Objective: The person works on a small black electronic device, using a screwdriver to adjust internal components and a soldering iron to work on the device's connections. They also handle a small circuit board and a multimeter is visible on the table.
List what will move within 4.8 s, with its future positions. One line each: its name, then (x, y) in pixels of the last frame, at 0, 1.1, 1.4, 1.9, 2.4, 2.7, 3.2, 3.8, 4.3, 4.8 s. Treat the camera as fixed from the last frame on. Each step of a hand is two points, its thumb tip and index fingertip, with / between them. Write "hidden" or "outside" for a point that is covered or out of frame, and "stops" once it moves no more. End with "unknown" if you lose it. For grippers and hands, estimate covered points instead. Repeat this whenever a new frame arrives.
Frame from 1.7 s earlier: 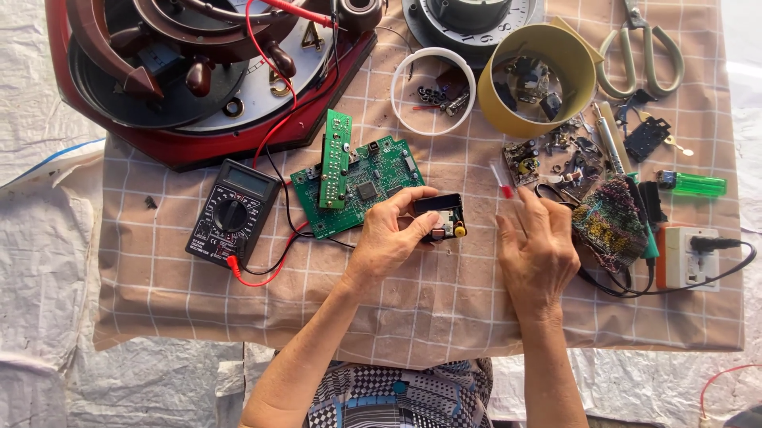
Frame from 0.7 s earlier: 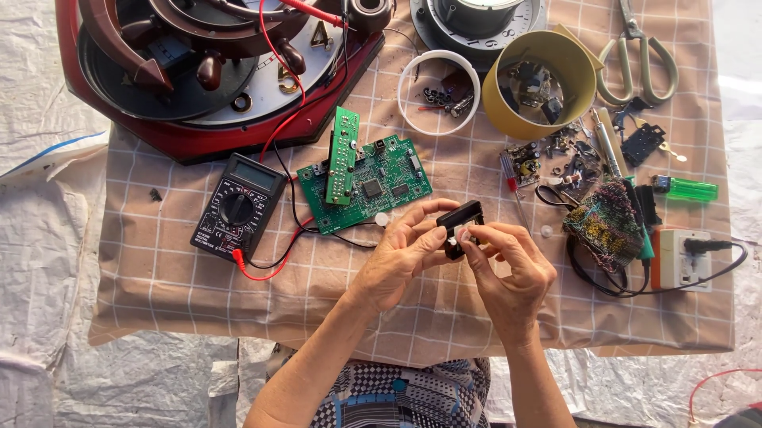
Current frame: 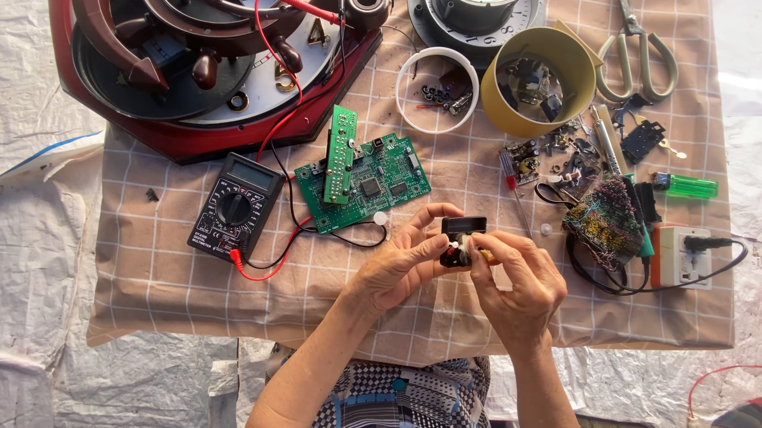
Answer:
left hand: (446, 235)/(458, 211) (453, 235)/(458, 211) (443, 231)/(450, 208) (439, 230)/(458, 228) (459, 249)/(458, 227) (467, 250)/(464, 231) (463, 244)/(466, 231) (467, 250)/(473, 228) stops
right hand: (472, 242)/(473, 238) (473, 241)/(469, 235) (472, 249)/(460, 235) (481, 258)/(457, 240) (489, 245)/(484, 219) (468, 244)/(472, 225) (480, 239)/(478, 218) (473, 244)/(476, 225) (468, 247)/(473, 225) (476, 249)/(472, 220)

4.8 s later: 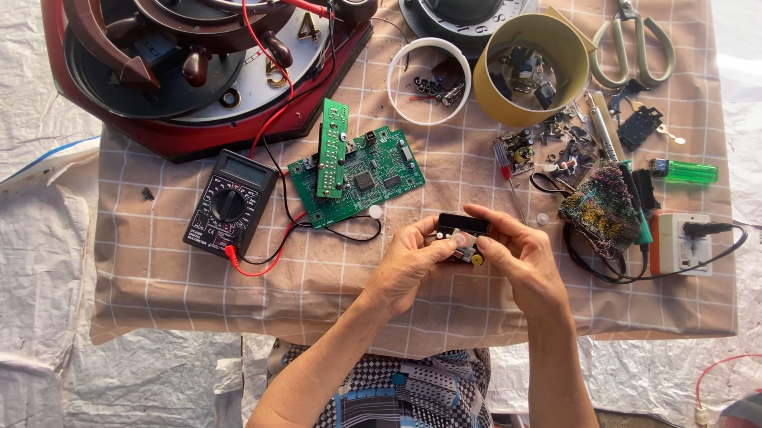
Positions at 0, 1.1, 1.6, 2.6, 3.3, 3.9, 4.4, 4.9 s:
small black electronic device: (461, 238) (460, 238) (462, 240) (456, 235) (454, 230) (419, 225) stops
multicolored knitted cloth: (599, 209) (599, 209) (599, 209) (599, 209) (599, 209) (599, 209) (599, 209) (575, 206)
left hand: (465, 238)/(467, 223) (466, 239)/(465, 224) (470, 243)/(470, 228) (464, 234)/(463, 223) (461, 230)/(458, 210) (424, 227)/(419, 208) (413, 231)/(413, 209) (414, 230)/(415, 209)
right hand: (470, 238)/(466, 209) (477, 246)/(476, 209) (474, 238)/(473, 216) (469, 248)/(471, 210) (491, 239)/(492, 201) (724, 217)/(722, 211) (697, 188)/(696, 184) (600, 208)/(620, 199)

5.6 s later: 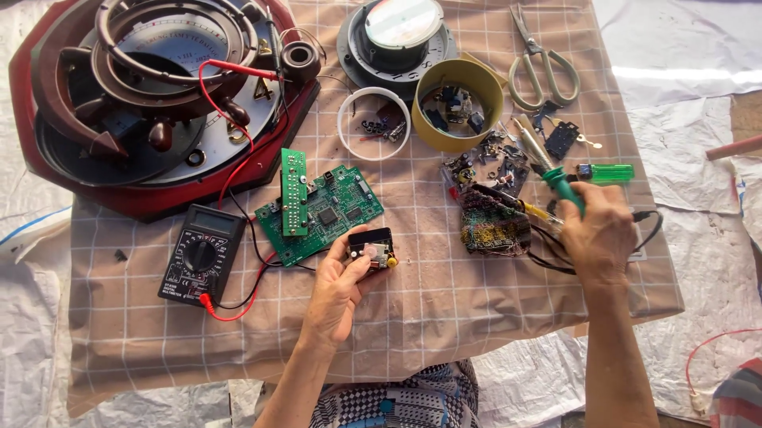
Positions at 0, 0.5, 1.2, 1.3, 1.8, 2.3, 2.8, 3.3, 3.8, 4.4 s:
small black electronic device: (371, 250) (370, 248) (368, 251) (368, 254) (373, 267) (375, 270) (378, 273) stops
green-handled soldering iron: (558, 183) (613, 196) (579, 218) (568, 236) (525, 270) (528, 279) stops
left hand: (372, 254)/(368, 230) (369, 252)/(368, 228) (367, 253)/(366, 229) (368, 258)/(365, 233) (381, 282)/(368, 244) (382, 284)/(369, 247) (394, 292)/(373, 246) stops
right hand: (564, 202)/(573, 186) (597, 199)/(632, 189) (602, 218)/(629, 231) (597, 234)/(621, 235) (558, 277)/(567, 255) (559, 282)/(568, 262) (569, 284)/(579, 265) (561, 283)/(570, 264) stops

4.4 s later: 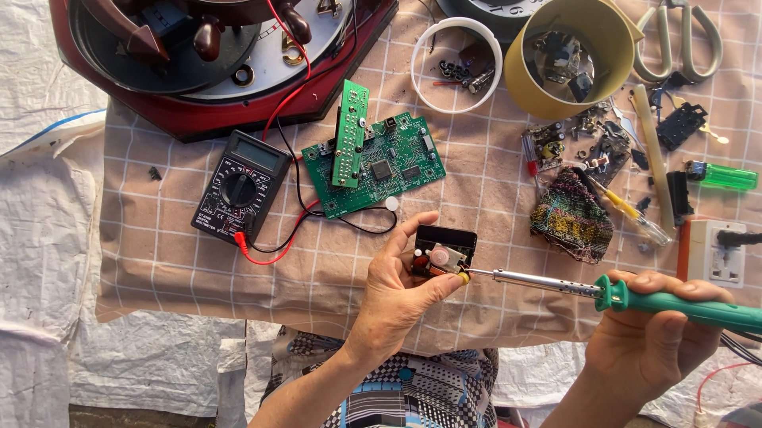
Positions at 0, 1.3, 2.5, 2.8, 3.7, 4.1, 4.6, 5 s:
small black electronic device: (444, 253) (410, 238) (397, 221) (466, 191) (479, 189) (477, 187) stops
green-handled soldering iron: (619, 296) (608, 226) (595, 245) (588, 246) (581, 254) stops
left hand: (463, 280)/(438, 217) (376, 232)/(399, 205) (412, 251)/(384, 189) (477, 222)/(455, 158) (491, 220)/(470, 161) (489, 217)/(468, 158) (486, 219)/(460, 157) (484, 218)/(459, 155)
right hand: (672, 315)/(685, 293) (647, 236)/(656, 240) (650, 241)/(640, 250) (654, 245)/(602, 266) (642, 258)/(611, 288) (688, 223)/(680, 222) (645, 156)/(655, 152) (645, 154)/(660, 147)

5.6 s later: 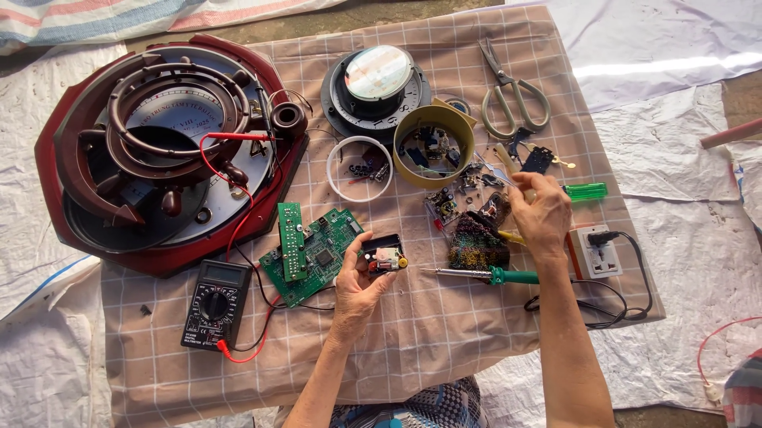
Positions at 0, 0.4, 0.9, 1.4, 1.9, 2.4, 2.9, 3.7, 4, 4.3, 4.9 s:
wide yellow tape ring: (433, 145) (433, 146) (513, 85) (502, 102) (488, 104) stops
small circuit board with yellow transformer: (444, 206) (444, 206) (444, 206) (444, 206) (444, 206) (444, 206) (444, 206) (444, 206) (444, 206) (442, 201) (460, 200)
small black and white electronic module: hidden hidden (431, 141) (431, 141) (431, 141) (423, 149) (420, 169) stops
right hand: (514, 184)/(514, 179) (446, 182)/(453, 160) (504, 125)/(526, 118) (494, 133)/(512, 130) (462, 141)/(464, 137) (422, 172)/(436, 133) (430, 185)/(419, 145) (485, 234)/(479, 228) (459, 222)/(464, 216) (435, 212)/(450, 203) (466, 203)/(470, 196)

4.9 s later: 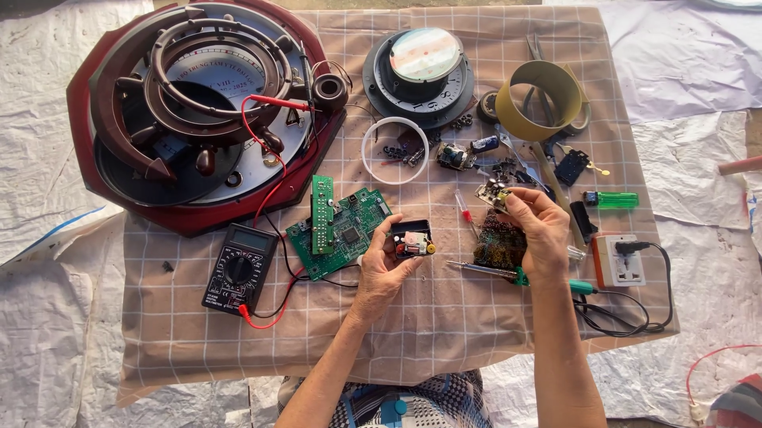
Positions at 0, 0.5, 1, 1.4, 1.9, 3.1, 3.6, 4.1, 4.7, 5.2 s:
small circuit board with yellow transformer: (495, 195) (504, 192) (452, 203) (445, 211) stops
small dark brown circuit board: (527, 207) (527, 207) (527, 207) (527, 207) (527, 207) (489, 213) (475, 213) stops
right hand: (508, 198)/(511, 191) (524, 195)/(518, 193) (455, 211)/(466, 203) (462, 219)/(462, 218) (572, 245)/(571, 244) (503, 212)/(509, 200) (478, 213)/(487, 204) (484, 213)/(487, 202) (478, 221)/(496, 210) (483, 218)/(494, 217)

